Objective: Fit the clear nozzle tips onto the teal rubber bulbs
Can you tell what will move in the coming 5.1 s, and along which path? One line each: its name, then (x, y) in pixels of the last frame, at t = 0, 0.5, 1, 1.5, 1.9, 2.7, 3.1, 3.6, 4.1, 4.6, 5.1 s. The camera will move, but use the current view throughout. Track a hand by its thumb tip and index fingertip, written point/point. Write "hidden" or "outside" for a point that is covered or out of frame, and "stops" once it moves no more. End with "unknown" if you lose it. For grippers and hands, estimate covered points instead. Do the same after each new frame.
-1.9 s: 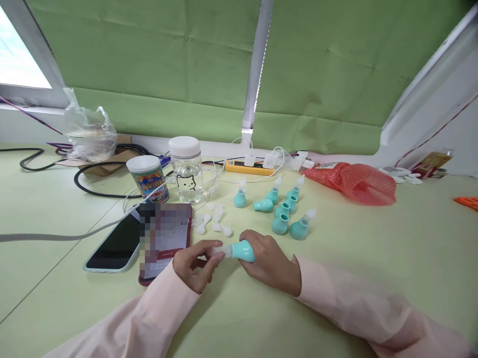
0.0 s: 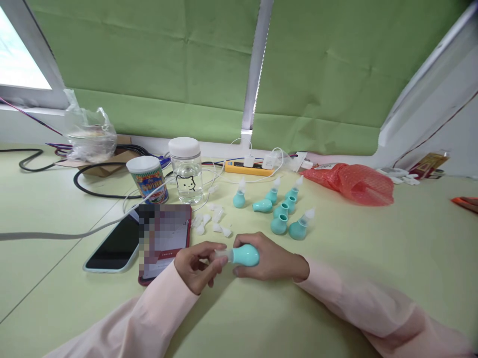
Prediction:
teal rubber bulb: (246, 256) (253, 236) (250, 241) (250, 244) (250, 243) (248, 250) (248, 256) (247, 260) (246, 262) (240, 263) (247, 278)
clear plastic collar: (225, 257) (244, 230) (243, 232) (241, 239) (241, 237) (236, 244) (238, 252) (235, 255) (234, 256) (229, 253) (226, 257)
translucent nozzle tip: hidden hidden hidden hidden (215, 236) (223, 247) (227, 253) (223, 251) (222, 251) (217, 248) (218, 246)
left hand: (223, 257)/(225, 247) (210, 257)/(209, 248) (207, 242)/(216, 238) (198, 252)/(196, 251) (207, 248)/(210, 241) (206, 243)/(209, 248) (217, 260)/(224, 254) (220, 250)/(217, 247) (223, 255)/(223, 249) (218, 250)/(213, 254) (218, 248)/(214, 250)
right hand: (238, 273)/(239, 259) (240, 241)/(241, 241) (238, 244)/(237, 245) (239, 250)/(237, 251) (240, 249)/(239, 250) (239, 256)/(237, 257) (241, 262)/(239, 263) (231, 264)/(230, 260) (229, 265)/(227, 263) (224, 260)/(224, 252) (222, 255)/(226, 271)

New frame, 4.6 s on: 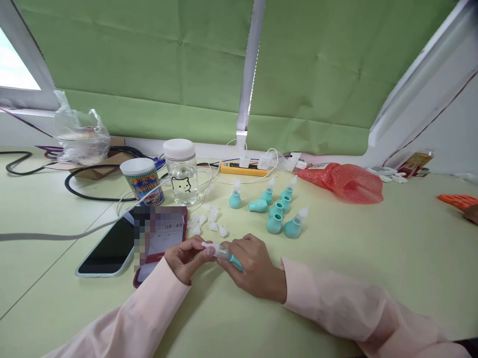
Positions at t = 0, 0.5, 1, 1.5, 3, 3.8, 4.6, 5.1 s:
teal rubber bulb: (235, 263) (242, 277) (243, 265) (241, 255) (248, 258) (247, 220) stops
clear plastic collar: (225, 254) (221, 257) (225, 254) (230, 249) (233, 257) (250, 209) stops
translucent nozzle tip: (213, 249) (213, 247) (214, 247) (216, 247) (219, 257) (252, 202) stops
clear plastic collar: hidden hidden hidden hidden hidden hidden (215, 215) (235, 259)
left hand: (214, 251)/(209, 254) (213, 248)/(210, 250) (215, 248)/(216, 245) (220, 254)/(217, 245) (216, 260)/(220, 255) (207, 247)/(206, 252) unknown
right hand: (220, 260)/(220, 252) (218, 256)/(221, 271) (220, 258)/(223, 268) (227, 256)/(228, 243) (231, 266)/(233, 266) (251, 209)/(250, 191) (220, 222)/(214, 220) (232, 266)/(226, 258)

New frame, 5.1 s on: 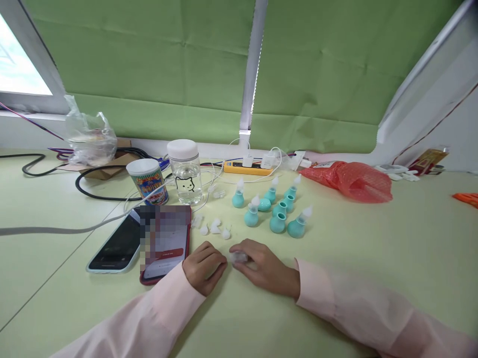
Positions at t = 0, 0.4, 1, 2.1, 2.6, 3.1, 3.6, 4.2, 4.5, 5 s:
left hand: (225, 262)/(229, 264) (235, 262)/(241, 261) (229, 255)/(234, 253) (234, 260)/(240, 253) (234, 260)/(244, 251) (237, 264)/(239, 252) stops
right hand: (235, 265)/(230, 256) (242, 249)/(244, 248) (242, 258)/(234, 248) (238, 265)/(241, 251) (238, 267)/(244, 249) (238, 272)/(241, 252) stops

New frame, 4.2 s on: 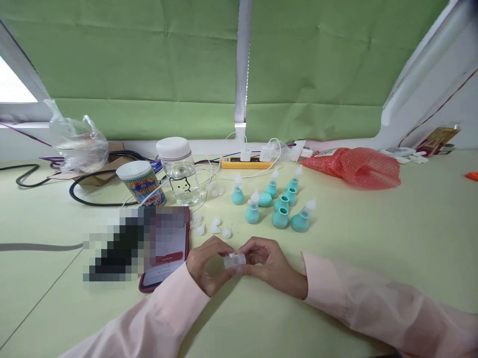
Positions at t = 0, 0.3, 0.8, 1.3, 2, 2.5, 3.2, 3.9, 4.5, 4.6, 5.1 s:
clear plastic collar: (235, 261) (234, 259) (235, 258) (234, 260) (231, 252) (231, 251) (229, 250) (234, 252) (236, 259) (232, 253) (251, 230)
teal rubber bulb: (280, 219) (280, 219) (280, 219) (280, 219) (279, 219) (259, 232) (253, 246) (254, 254) (253, 255) (251, 252) (255, 247)
left hand: (237, 268)/(236, 258) (234, 266)/(234, 252) (234, 267)/(237, 254) (234, 268)/(236, 255) (230, 258)/(231, 244) (231, 257)/(230, 241) (228, 257)/(232, 240) (231, 258)/(235, 247) (232, 267)/(241, 253) (228, 262)/(235, 241) (209, 254)/(204, 247)
right hand: (237, 273)/(241, 259) (238, 271)/(242, 257) (236, 272)/(240, 256) (236, 270)/(239, 257) (269, 213)/(271, 214) (260, 238)/(253, 224) (250, 253)/(241, 239) (251, 253)/(246, 253) (245, 272)/(247, 266) (240, 270)/(244, 261) (246, 239)/(243, 240)

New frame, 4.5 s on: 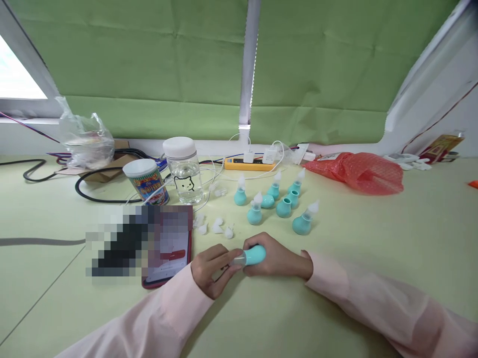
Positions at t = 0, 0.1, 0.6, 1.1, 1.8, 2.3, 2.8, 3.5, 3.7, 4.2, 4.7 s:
clear plastic collar: (239, 259) (235, 253) (254, 230) (251, 234) (241, 244) (241, 250) (239, 253) (240, 254) (240, 255) (250, 240) (269, 223)
teal rubber bulb: (255, 256) (253, 253) (257, 247) (257, 249) (257, 251) (258, 257) (256, 263) (258, 261) (259, 260) (263, 249) (266, 234)
translucent nozzle tip: (217, 230) (217, 230) (217, 230) (215, 229) (219, 233) (228, 245) (228, 247) (227, 251) (228, 251) (241, 236) (271, 216)
left hand: (235, 266)/(244, 252) (231, 261)/(239, 241) (212, 253)/(207, 246) (212, 241)/(211, 240) (221, 237)/(233, 226) (231, 251)/(228, 243) (231, 246)/(227, 247) (233, 251)/(229, 250) (233, 252)/(230, 253) (218, 242)/(227, 229) (221, 248)/(227, 242)
right hand: (247, 272)/(250, 266) (243, 269)/(247, 261) (249, 239)/(246, 240) (248, 243)/(245, 244) (243, 252)/(240, 251) (241, 259)/(238, 254) (242, 262)/(235, 250) (244, 262)/(234, 253) (244, 263)/(233, 259) (248, 249)/(237, 235) (265, 225)/(259, 217)

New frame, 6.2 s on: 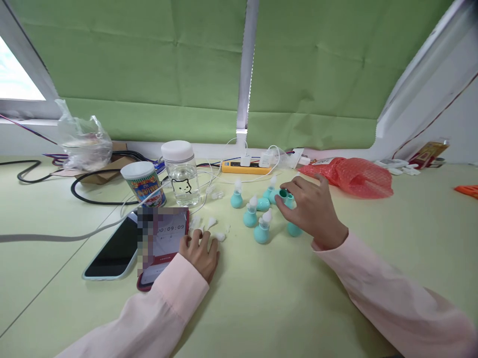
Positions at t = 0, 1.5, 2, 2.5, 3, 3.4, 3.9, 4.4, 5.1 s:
teal rubber bulb: (286, 198) (247, 240) stops
translucent nozzle tip: (211, 222) (211, 222) (211, 222) (211, 222) (211, 222) (219, 226) (222, 229) stops
translucent nozzle tip: (198, 232) (198, 232) (198, 232) (206, 233) (212, 235) (214, 235) (226, 253) (237, 254) (230, 253)
left hand: (212, 247)/(215, 242) (224, 254)/(229, 256) (232, 266)/(227, 264) (199, 231)/(206, 219) (200, 231)/(209, 225) (208, 238)/(221, 228) (212, 246)/(219, 242) (215, 248)/(218, 244) (227, 260)/(220, 257)
right hand: (281, 195)/(282, 193) (254, 237)/(251, 242) (237, 269)/(234, 266) (236, 275)/(236, 276) (234, 277)/(234, 277) (234, 278)/(234, 279) (231, 280)/(234, 280) (231, 281)/(229, 280) (241, 265)/(236, 265)

